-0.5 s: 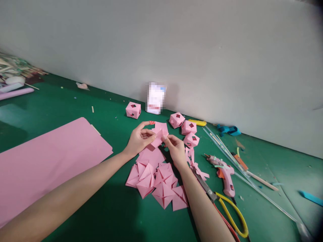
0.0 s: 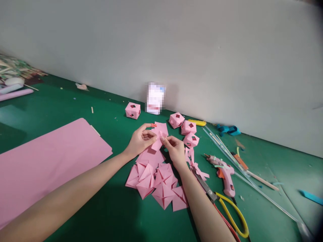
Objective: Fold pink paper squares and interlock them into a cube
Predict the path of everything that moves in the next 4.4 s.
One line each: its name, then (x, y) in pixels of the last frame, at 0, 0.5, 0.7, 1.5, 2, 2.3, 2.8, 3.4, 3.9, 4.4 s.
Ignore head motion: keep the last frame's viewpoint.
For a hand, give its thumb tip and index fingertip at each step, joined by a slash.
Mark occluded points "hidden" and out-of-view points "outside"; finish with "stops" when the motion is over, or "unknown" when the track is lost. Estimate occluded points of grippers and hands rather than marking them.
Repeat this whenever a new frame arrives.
left hand: (159, 138)/(155, 128) (160, 140)/(155, 128) (160, 139)/(156, 128) (159, 136)/(154, 127) (156, 132)/(151, 124) (159, 137)/(156, 128) stops
right hand: (162, 137)/(163, 144) (166, 136)/(165, 141) (163, 137)/(162, 142) (157, 141)/(158, 145) (158, 141)/(159, 145) (163, 140)/(162, 142) (173, 137)/(172, 139) (161, 142)/(161, 146) (165, 140)/(163, 141) (163, 140)/(161, 140)

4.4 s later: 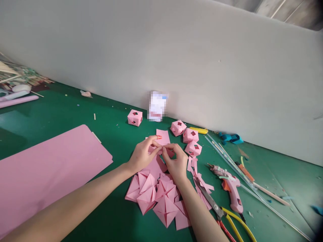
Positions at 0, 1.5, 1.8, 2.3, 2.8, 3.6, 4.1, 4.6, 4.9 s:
small folded pink paper square: (158, 149) (162, 142) (158, 144) (162, 144) (157, 145) (156, 143) (155, 143) (158, 145) (160, 146)
left hand: (160, 148)/(160, 140) (164, 148)/(158, 132) (162, 144)/(156, 131) (160, 143)/(155, 131) (159, 142)/(157, 133) (158, 141)/(154, 132) (159, 141)/(154, 132) (159, 141)/(154, 134) (161, 146)/(157, 136)
right hand: (165, 148)/(163, 148) (171, 143)/(170, 139) (164, 145)/(161, 142) (170, 143)/(167, 140) (164, 145)/(163, 149) (168, 144)/(162, 144) (163, 145)/(160, 148) (164, 145)/(163, 148) (163, 146)/(163, 148)

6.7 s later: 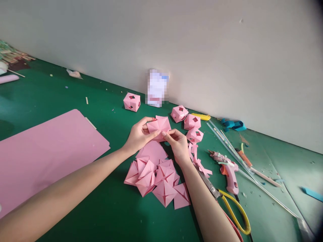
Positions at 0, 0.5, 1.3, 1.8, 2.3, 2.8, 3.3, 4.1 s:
right hand: (163, 133)/(166, 136) (165, 132)/(164, 133) (167, 132)/(170, 140) (160, 133)/(162, 142) (158, 134)/(161, 143) (157, 137)/(159, 142) (173, 127)/(166, 130) (166, 132)/(165, 133)

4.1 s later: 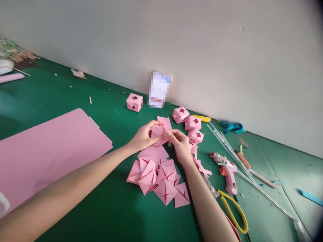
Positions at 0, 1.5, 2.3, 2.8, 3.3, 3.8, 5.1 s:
small folded pink paper square: (160, 134) (160, 130) (160, 130) (160, 132) (158, 131) (157, 129) (158, 127)
left hand: (163, 136)/(162, 126) (162, 134)/(160, 122) (162, 134)/(160, 123) (161, 137)/(163, 125) (159, 133)/(161, 122) (158, 131)/(159, 120) (163, 134)/(159, 121)
right hand: (168, 132)/(167, 133) (166, 133)/(166, 136) (167, 132)/(165, 135) (168, 133)/(167, 137) (164, 134)/(164, 142) (162, 135)/(163, 144) (166, 133)/(164, 137)

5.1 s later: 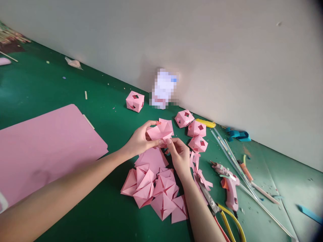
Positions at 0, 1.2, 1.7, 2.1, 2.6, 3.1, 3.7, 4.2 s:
left hand: (165, 142)/(161, 126) (165, 139)/(160, 129) (161, 136)/(157, 126) (161, 135)/(157, 124) (161, 139)/(161, 126) (162, 142)/(163, 129) (162, 136)/(158, 129) (162, 140)/(161, 134)

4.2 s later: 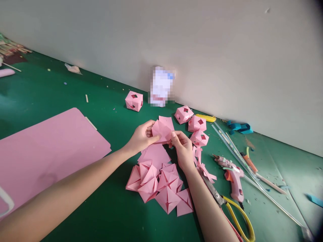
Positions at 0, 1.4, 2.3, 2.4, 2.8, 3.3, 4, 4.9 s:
left hand: (162, 136)/(161, 130) (164, 137)/(161, 127) (164, 136)/(160, 125) (163, 136)/(160, 124) (162, 136)/(159, 123) (162, 137)/(161, 124) (163, 137)/(161, 127) (162, 136)/(160, 124)
right hand: (172, 133)/(170, 137) (164, 138)/(168, 140) (165, 136)/(166, 140) (165, 136)/(166, 139) (168, 135)/(167, 136) (168, 135)/(167, 136) (168, 135)/(167, 139) (163, 140)/(166, 134)

